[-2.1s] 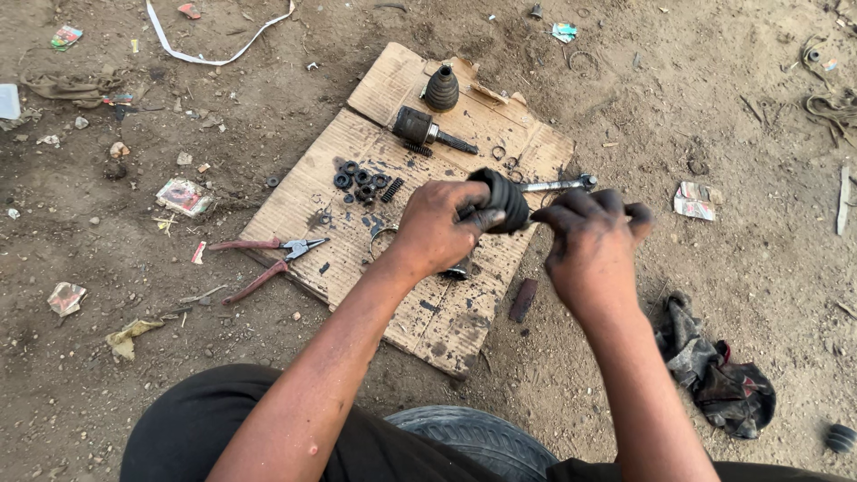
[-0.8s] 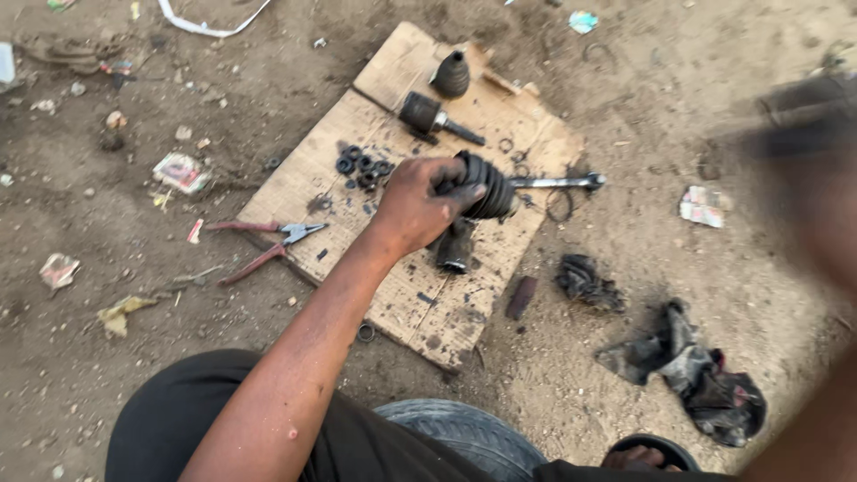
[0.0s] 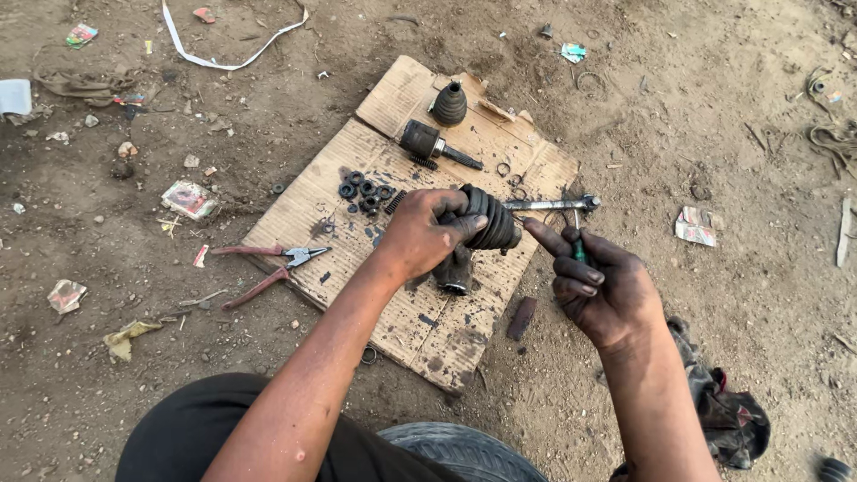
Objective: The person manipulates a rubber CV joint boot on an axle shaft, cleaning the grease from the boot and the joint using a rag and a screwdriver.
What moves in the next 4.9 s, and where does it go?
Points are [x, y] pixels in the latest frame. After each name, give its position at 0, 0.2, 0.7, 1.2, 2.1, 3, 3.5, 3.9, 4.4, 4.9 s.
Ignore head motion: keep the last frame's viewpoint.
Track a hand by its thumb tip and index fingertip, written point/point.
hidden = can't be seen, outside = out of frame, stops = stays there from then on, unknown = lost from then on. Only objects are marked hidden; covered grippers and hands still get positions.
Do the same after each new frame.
black ribbed rubber CV boot: [490, 221] [492, 222] [497, 235] [495, 236] [499, 235] [499, 213] [501, 227] stops
green-handled screwdriver: [578, 242] [559, 226] [530, 235] [532, 237] [535, 240] [540, 231] [543, 226] [547, 229] [547, 224] [540, 230]
dark grey cloth rag: [426, 274] [427, 274] [444, 274] [450, 274] [450, 277] [454, 270] stops
left hand: [483, 225]/[466, 209] [483, 225]/[468, 211] [491, 238]/[478, 235] [489, 224]/[478, 225] [498, 229]/[483, 217] [473, 196]/[469, 202] [483, 206]/[482, 211] [486, 216]/[483, 218] [489, 210]/[486, 220] [490, 213]/[490, 215]
right hand: [586, 230]/[577, 234] [566, 238]/[563, 227] [563, 252]/[535, 233] [508, 273]/[528, 232] [546, 248]/[540, 235] [525, 250]/[526, 241] [548, 241]/[546, 226] [551, 245]/[546, 228] [548, 242]/[547, 224] [544, 249]/[538, 229]

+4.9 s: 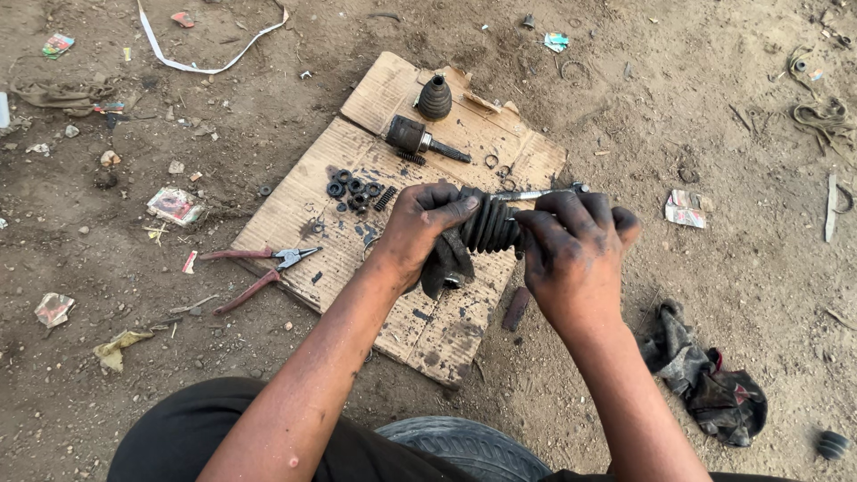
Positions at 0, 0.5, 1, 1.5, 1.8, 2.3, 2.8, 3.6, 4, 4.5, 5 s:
black ribbed rubber CV boot: [489, 224] [485, 224] [490, 233] [490, 249] [504, 241] [504, 223] [485, 205] [478, 198] [490, 240] [490, 265] [486, 265]
green-handled screwdriver: [516, 220] [507, 228] [507, 230] [512, 224] [516, 221] [575, 199] [512, 301] stops
dark grey cloth rag: [446, 262] [444, 267] [442, 267] [442, 275] [468, 276] [456, 260] [450, 260] [555, 262] [548, 237] [511, 312] [520, 251]
left hand: [474, 205]/[475, 208] [472, 202]/[474, 210] [479, 212]/[473, 222] [487, 225]/[483, 232] [499, 223]/[495, 233] [477, 210]/[476, 218] [456, 194]/[459, 195] [463, 196]/[459, 198] [477, 200]/[490, 210] [499, 207]/[497, 221] [491, 211]/[483, 219]
right hand: [529, 239]/[522, 219] [522, 241]/[519, 229] [527, 244]/[519, 232] [518, 244]/[511, 233] [524, 231]/[521, 226] [585, 209]/[583, 190] [491, 269]/[498, 250] [692, 191]/[666, 204] [535, 231]/[532, 203] [520, 238]/[525, 223] [504, 244]/[505, 235]

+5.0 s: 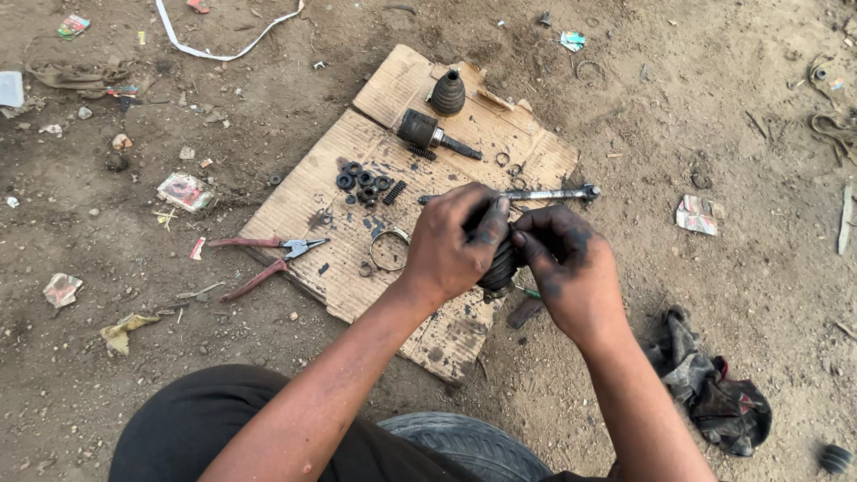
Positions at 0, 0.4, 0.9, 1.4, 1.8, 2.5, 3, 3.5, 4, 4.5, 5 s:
black ribbed rubber CV boot: [498, 261] [497, 241] [509, 245] [496, 256] [502, 273] [495, 265] [471, 258] [478, 253] [475, 252] [465, 259] [468, 235]
dark grey cloth rag: [533, 248] [506, 302] [496, 300] [535, 253] [513, 283] [499, 306] [493, 291] [490, 293] [481, 294] [483, 300] [462, 310]
left hand: [505, 206]/[496, 215] [492, 206]/[485, 198] [479, 169]/[507, 198] [465, 157]/[517, 217] [490, 183]/[487, 231] [480, 180]/[482, 227] [469, 200]/[468, 214] [478, 199]/[472, 219] [473, 201]/[476, 215] [458, 198]/[472, 221] [450, 190]/[464, 206]
right hand: [517, 241]/[518, 232] [520, 242]/[513, 223] [561, 228]/[558, 226] [531, 239]/[529, 232] [527, 248]/[522, 240] [522, 251]/[520, 243] [494, 251]/[493, 240] [499, 247]/[496, 241] [500, 249]/[495, 245] [493, 246]/[489, 242] [477, 245]/[473, 239]

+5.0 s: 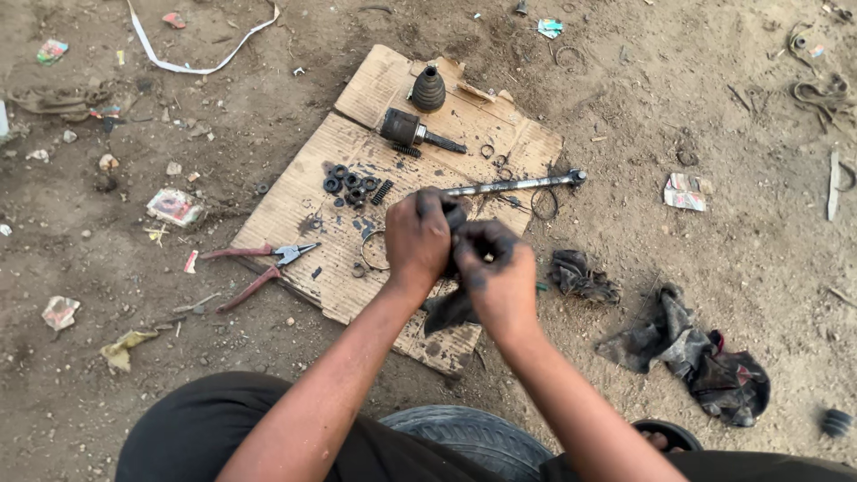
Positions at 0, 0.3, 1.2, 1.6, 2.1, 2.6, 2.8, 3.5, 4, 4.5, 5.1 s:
black ribbed rubber CV boot: [453, 234] [455, 239] [462, 237] [478, 248] [485, 242] [493, 250] [492, 245] [487, 234] [480, 228] [474, 228] [463, 213]
dark grey cloth rag: [451, 309] [473, 291] [461, 304] [462, 301] [472, 297] [510, 297] [511, 299] [487, 295] [481, 292] [488, 294] [481, 285]
left hand: [430, 191]/[447, 206] [433, 189]/[455, 203] [440, 196]/[449, 208] [488, 268]/[465, 196] [506, 238]/[478, 196] [509, 261]/[498, 216] [511, 254]/[495, 212] [511, 241]/[459, 170] [497, 253]/[470, 187] [494, 274]/[464, 197] [479, 241]/[456, 201]
right hand: [460, 244]/[456, 238] [511, 218]/[506, 213] [480, 242]/[480, 233] [497, 232]/[492, 230] [516, 229]/[502, 225] [507, 238]/[489, 226] [509, 235]/[491, 224] [511, 236]/[497, 231] [522, 218]/[510, 212] [507, 230]/[496, 225] [480, 265]/[465, 256]

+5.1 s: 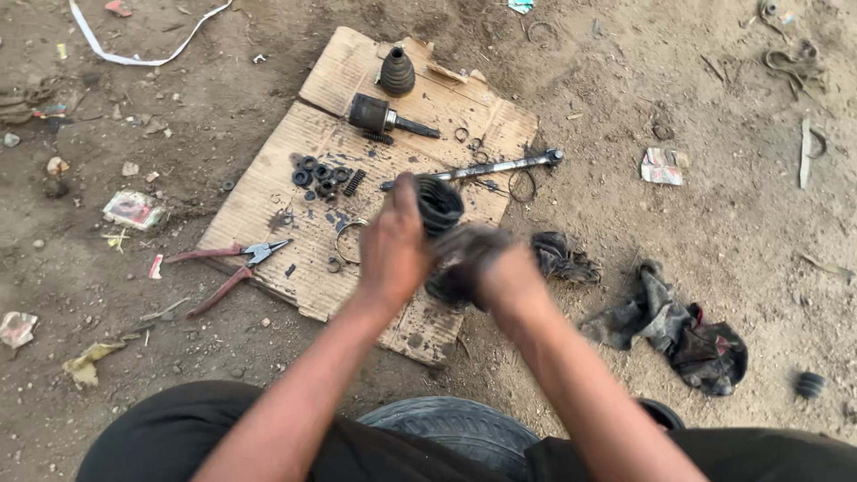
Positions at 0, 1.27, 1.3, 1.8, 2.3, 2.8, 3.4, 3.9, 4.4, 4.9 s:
black ribbed rubber CV boot: [437, 205] [441, 198] [446, 199] [452, 199] [472, 203] [471, 204] [468, 206] [456, 197] [471, 207] [475, 213]
dark grey cloth rag: [455, 278] [483, 255] [479, 252] [464, 267] [479, 276] [490, 250] [477, 276] [444, 337] stops
left hand: [454, 233]/[428, 192] [462, 231]/[440, 155] [463, 232]/[434, 147] [476, 238]/[456, 173] [496, 237]/[450, 179] [488, 242]/[434, 166] [489, 246]/[440, 173] [479, 218]/[443, 170] [500, 246]/[446, 173] [486, 243]/[449, 174]
right hand: [454, 258]/[438, 249] [491, 209]/[492, 199] [486, 211]/[488, 200] [497, 207]/[497, 196] [512, 210]/[512, 203] [497, 214]/[485, 202] [501, 208]/[488, 199] [433, 266]/[424, 259] [536, 225]/[488, 203] [507, 258]/[473, 221]

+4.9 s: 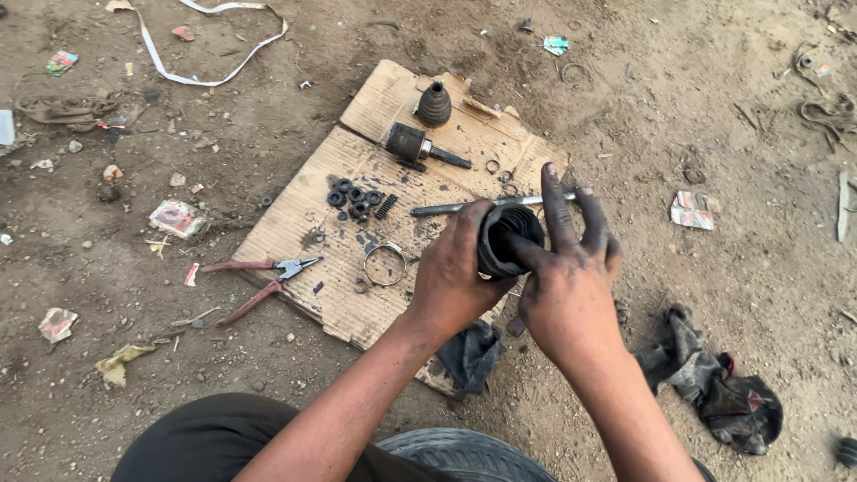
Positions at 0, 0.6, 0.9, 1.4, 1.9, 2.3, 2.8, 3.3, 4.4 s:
black ribbed rubber CV boot: [510, 240] [503, 248] [481, 274] [436, 340] [423, 334] [410, 303] [423, 283] [424, 267] [425, 279]
left hand: [519, 269]/[488, 201] [505, 279]/[497, 206] [476, 323]/[488, 236] [397, 395]/[485, 311] [367, 390]/[469, 311] [369, 356]/[449, 289] [390, 320]/[445, 262] [397, 306]/[442, 246] [403, 314]/[427, 249]
right hand: [540, 286]/[507, 248] [538, 289]/[494, 247] [533, 312]/[479, 275] [480, 341]/[443, 337] [536, 332]/[447, 324] [557, 302]/[498, 261] [504, 338]/[500, 303] [622, 299]/[635, 275] [585, 275]/[610, 269]

